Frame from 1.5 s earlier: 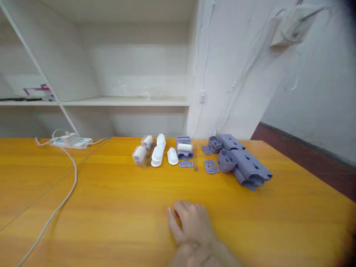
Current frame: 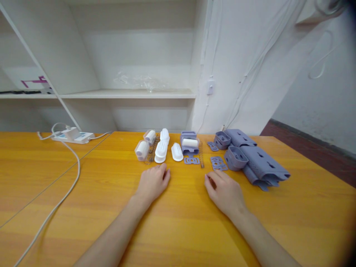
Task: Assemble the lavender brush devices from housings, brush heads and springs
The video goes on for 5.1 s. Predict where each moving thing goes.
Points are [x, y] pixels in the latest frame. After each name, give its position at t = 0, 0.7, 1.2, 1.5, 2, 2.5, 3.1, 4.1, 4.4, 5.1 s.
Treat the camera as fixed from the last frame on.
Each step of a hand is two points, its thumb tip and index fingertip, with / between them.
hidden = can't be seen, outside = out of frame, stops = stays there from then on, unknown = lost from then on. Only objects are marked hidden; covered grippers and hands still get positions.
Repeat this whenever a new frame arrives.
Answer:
white roller brush head: [190, 143] [190, 143] [190, 143] [190, 143] [190, 143] [190, 143] [190, 143] [190, 143] [193, 143] [197, 152]
clear plastic cap: [190, 142] [190, 142] [190, 142] [190, 142] [190, 142] [190, 142] [190, 142] [190, 142] [195, 142] [198, 150]
left hand: [169, 170]/[164, 175] [169, 171]/[164, 175] [169, 171]/[164, 175] [169, 171]/[164, 175] [169, 171]/[164, 175] [171, 172]/[167, 175] [176, 175]/[173, 177] [191, 159]/[191, 147] [196, 150]/[193, 140] [198, 157]/[196, 146]
right hand: [207, 177]/[208, 182] [203, 180]/[199, 172] [203, 179]/[199, 171] [203, 179]/[199, 171] [203, 179]/[199, 172] [203, 181]/[198, 171] [204, 180]/[200, 172] stops

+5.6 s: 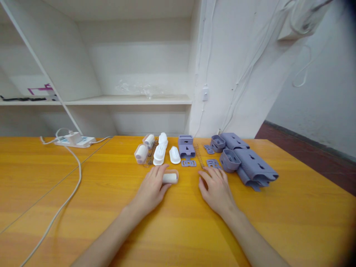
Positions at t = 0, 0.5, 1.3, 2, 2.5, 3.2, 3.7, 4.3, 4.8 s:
white roller brush head: [170, 178] [172, 177] [172, 177] [172, 177] [172, 177] [160, 176] [154, 173] stops
clear plastic cap: [170, 176] [172, 175] [172, 174] [172, 174] [172, 174] [160, 173] [154, 171] stops
small lavender oblong base: [185, 139] [185, 139] [188, 140] [172, 168] [172, 190] [158, 187] [153, 184] stops
left hand: [168, 183]/[170, 168] [172, 184]/[173, 168] [190, 142]/[188, 134] [173, 176]/[173, 163] [167, 200]/[173, 185] [154, 195]/[162, 181] [148, 193]/[156, 178] [149, 193]/[157, 177] [147, 191]/[154, 177]

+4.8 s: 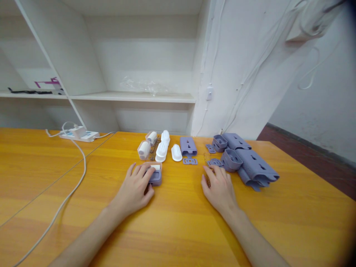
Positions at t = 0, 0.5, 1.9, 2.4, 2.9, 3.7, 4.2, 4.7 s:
white roller brush head: [155, 168] [146, 167] [148, 167] [148, 167] [148, 167] hidden hidden [159, 163]
clear plastic cap: [155, 165] hidden [148, 165] [148, 165] [148, 165] hidden hidden [160, 162]
small lavender oblong base: [154, 178] hidden [132, 188] stops
lavender slotted housing: [188, 146] [188, 146] [193, 162] [186, 181] [183, 179] [177, 180] stops
left hand: [150, 185]/[157, 173] [165, 180]/[167, 168] [178, 171]/[190, 160] [169, 192]/[185, 179] [173, 185]/[176, 174] [155, 170]/[151, 173] [152, 174]/[152, 174] [166, 174]/[168, 173]
right hand: [205, 176]/[204, 168] [205, 178]/[201, 173] [205, 177]/[203, 174] [208, 177]/[204, 171] [210, 181]/[203, 181] [206, 186]/[199, 185] [202, 185]/[197, 182] [200, 185]/[199, 168]

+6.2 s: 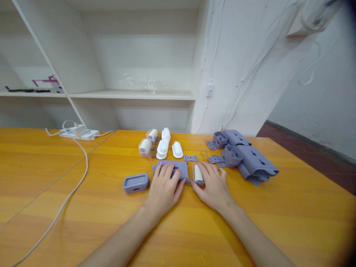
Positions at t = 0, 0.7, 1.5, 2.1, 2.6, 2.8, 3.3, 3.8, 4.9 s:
clear plastic cap: [197, 174] [196, 172] [196, 175] [196, 176] [198, 177] [199, 176] [198, 179] [201, 177] [191, 168]
right hand: [195, 180]/[196, 165] [196, 179]/[198, 164] [202, 175]/[199, 168] [201, 173]/[197, 169] [200, 174]/[199, 170] [199, 174]/[199, 170] [198, 176]/[200, 170] [198, 176]/[202, 172] [196, 176]/[193, 165]

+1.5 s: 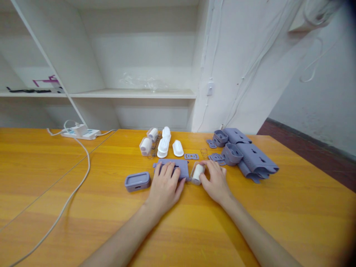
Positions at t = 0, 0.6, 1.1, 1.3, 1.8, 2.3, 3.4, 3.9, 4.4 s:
white roller brush head: [197, 173] [198, 174] [200, 174] [201, 174] [200, 176] [203, 177] [196, 174] stops
clear plastic cap: [196, 173] [197, 174] [199, 175] [200, 175] [199, 177] [202, 175] [192, 166] [199, 161] [199, 161]
left hand: [183, 180]/[182, 172] [184, 180]/[182, 172] [184, 180]/[182, 172] [184, 181]/[182, 172] [183, 181]/[181, 173] [183, 181]/[181, 172] [184, 181]/[181, 169] [187, 186]/[182, 172] [189, 187]/[183, 173]
right hand: [203, 173]/[200, 166] [201, 171]/[198, 167] [200, 172]/[200, 168] [200, 172]/[200, 168] [198, 174]/[200, 168] [199, 174]/[202, 170] [197, 174]/[194, 164] [198, 169]/[197, 165] [194, 170]/[196, 167]

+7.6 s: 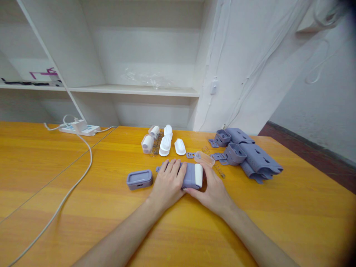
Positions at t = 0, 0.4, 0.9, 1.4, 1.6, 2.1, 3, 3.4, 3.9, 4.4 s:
white roller brush head: [199, 176] [198, 176] [196, 175] [195, 173] [196, 174] [193, 168] [193, 167] [192, 166] [191, 166] [194, 169]
clear plastic cap: [205, 159] [205, 159] [205, 159] [205, 159] [205, 159] [205, 159] [205, 163] [204, 163] [203, 165] [209, 168]
left hand: [187, 184]/[186, 165] [187, 183]/[186, 164] [185, 183]/[185, 163] [182, 182]/[184, 164] [183, 183]/[185, 165] [182, 178]/[182, 161] [185, 177]/[182, 159] [185, 177]/[182, 159] [183, 175]/[181, 159] [185, 178]/[183, 160]
right hand: [188, 189]/[196, 163] [187, 188]/[196, 163] [187, 187]/[193, 164] [187, 186]/[192, 161] [187, 186]/[192, 164] [192, 179]/[194, 179] [207, 173]/[208, 169] [205, 171]/[206, 170] [202, 169]/[205, 159] [210, 168]/[213, 158]

